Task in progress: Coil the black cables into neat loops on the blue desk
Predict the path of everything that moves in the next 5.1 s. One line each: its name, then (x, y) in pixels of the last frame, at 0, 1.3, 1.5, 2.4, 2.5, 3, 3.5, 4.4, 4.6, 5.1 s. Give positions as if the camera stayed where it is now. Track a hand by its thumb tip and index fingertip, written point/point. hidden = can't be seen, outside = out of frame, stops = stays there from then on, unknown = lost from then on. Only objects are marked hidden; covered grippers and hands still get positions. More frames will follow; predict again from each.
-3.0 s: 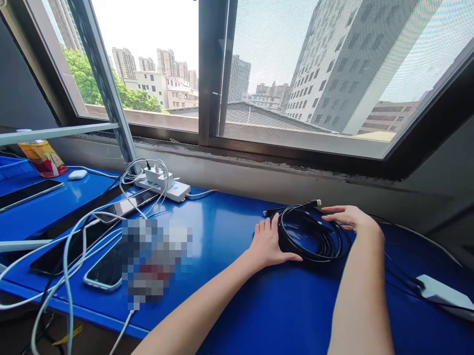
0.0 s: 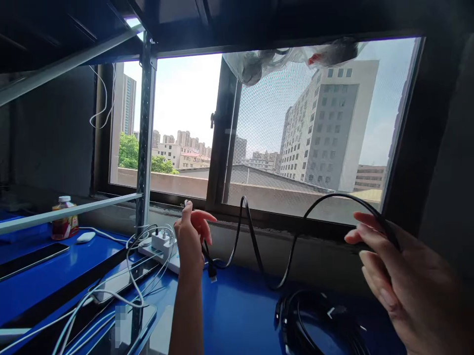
black HDMI cable: (259, 254) (257, 253) (260, 251) (284, 244) (287, 244) (285, 240) (270, 237) (282, 244) (285, 237) (282, 238)
left hand: (193, 196)/(212, 221) (263, 205)/(270, 243) (259, 204)/(275, 233) (268, 206)/(262, 236) (263, 205)/(257, 221) (271, 230)/(263, 222) (246, 212)/(236, 235) (258, 222)/(255, 236) (259, 217)/(256, 239) (255, 217)/(252, 238)
right hand: (349, 216)/(340, 220) (261, 234)/(256, 225) (266, 235)/(259, 224) (280, 228)/(277, 213) (290, 225)/(287, 213) (285, 229)/(284, 211) (281, 225)/(285, 206) (293, 223)/(288, 209) (301, 217)/(298, 206) (285, 219)/(287, 204)

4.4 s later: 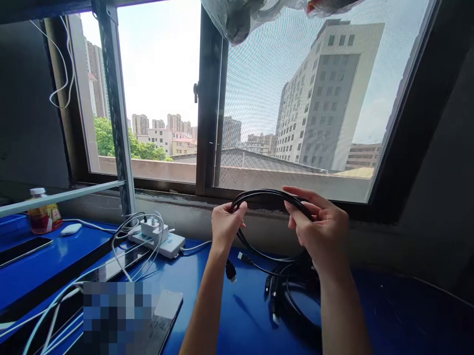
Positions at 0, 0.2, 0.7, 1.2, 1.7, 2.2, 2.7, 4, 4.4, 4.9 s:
black HDMI cable: (270, 225) (273, 217) (271, 219) (284, 211) (292, 197) (266, 212) (272, 218) (272, 223) (268, 225) (262, 228)
left hand: (246, 204)/(243, 219) (247, 199)/(244, 221) (243, 199)/(240, 220) (276, 227)/(283, 270) (264, 191)/(261, 215) (240, 196)/(245, 206) (257, 204)/(253, 212) (262, 195)/(260, 203) (260, 193)/(260, 205) (250, 195)/(252, 209)
right hand: (282, 202)/(277, 188) (291, 196)/(288, 184) (273, 198)/(276, 183) (296, 195)/(295, 183) (312, 196)/(321, 178) (275, 200)/(285, 183) (286, 197)/(289, 190) (286, 194)/(284, 194) (283, 195)/(277, 195) (274, 199)/(276, 199)

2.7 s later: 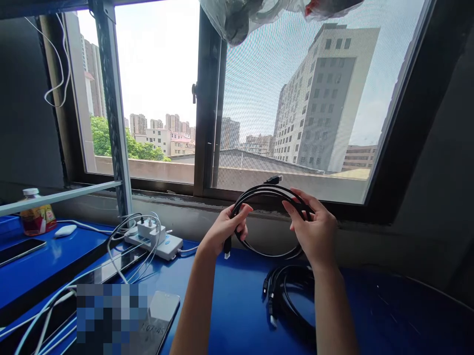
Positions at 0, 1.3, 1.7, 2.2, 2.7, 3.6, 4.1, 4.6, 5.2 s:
black HDMI cable: (270, 219) (270, 225) (265, 226) (259, 229) (257, 235) (232, 279) stops
left hand: (255, 206)/(251, 213) (259, 196)/(257, 204) (258, 194)/(257, 206) (248, 197)/(250, 210) (250, 200)/(246, 211) unknown
right hand: (283, 198)/(286, 191) (284, 196)/(282, 195) (280, 196)/(274, 196) (271, 200)/(273, 200) (260, 206)/(261, 198) (236, 252)/(239, 253) (241, 250)/(243, 251) (255, 232)/(256, 234) (255, 232)/(252, 231)

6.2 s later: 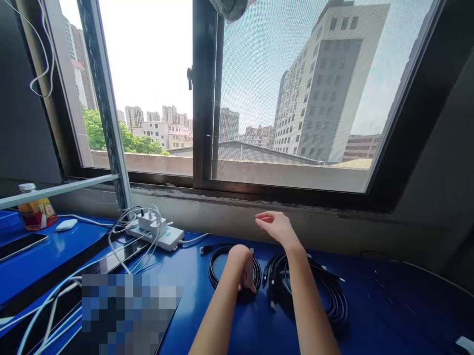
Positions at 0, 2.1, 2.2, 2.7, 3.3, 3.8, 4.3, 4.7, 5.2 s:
black HDMI cable: (234, 270) (239, 274) (238, 273) (237, 273) (235, 272) (231, 242) (235, 230) (239, 209) (233, 210)
right hand: (255, 221)/(252, 220) (244, 244)/(250, 240) unknown

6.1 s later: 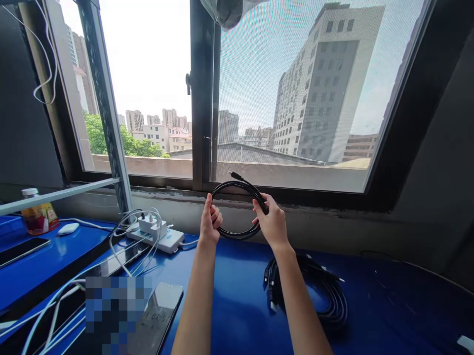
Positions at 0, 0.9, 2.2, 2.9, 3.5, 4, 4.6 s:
black HDMI cable: (237, 209) (239, 252) (238, 258) (239, 268) (237, 270) (239, 273) (239, 273)
left hand: (211, 188)/(208, 215) (222, 261)/(214, 246) (230, 234)/(228, 230) (227, 251)/(232, 248) (227, 237)/(230, 236) (307, 301)/(304, 288) (328, 298)/(321, 302)
right hand: (253, 199)/(253, 198) (245, 234)/(248, 237) (241, 231)/(238, 229) (238, 245)/(240, 243) (245, 244)/(246, 241) (312, 217)/(308, 215) (324, 209)/(319, 206)

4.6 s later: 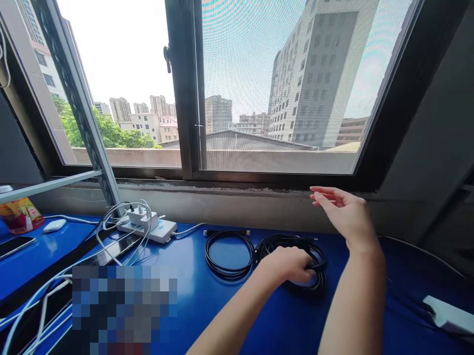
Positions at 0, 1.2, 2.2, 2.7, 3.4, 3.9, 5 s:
black HDMI cable: hidden (246, 187) (235, 191) (247, 180) (235, 195) (254, 192) (266, 192)
left hand: (314, 274)/(307, 278) (246, 157)/(266, 153) (237, 163)/(234, 183) (207, 162)/(213, 186) (233, 162)/(244, 178) (254, 180)/(251, 186) (158, 170)/(162, 151)
right hand: (312, 192)/(307, 189) (238, 201)/(235, 206) (251, 185)/(241, 190) (299, 153)/(291, 166) (234, 195)/(236, 167) (254, 173)/(257, 172) unknown

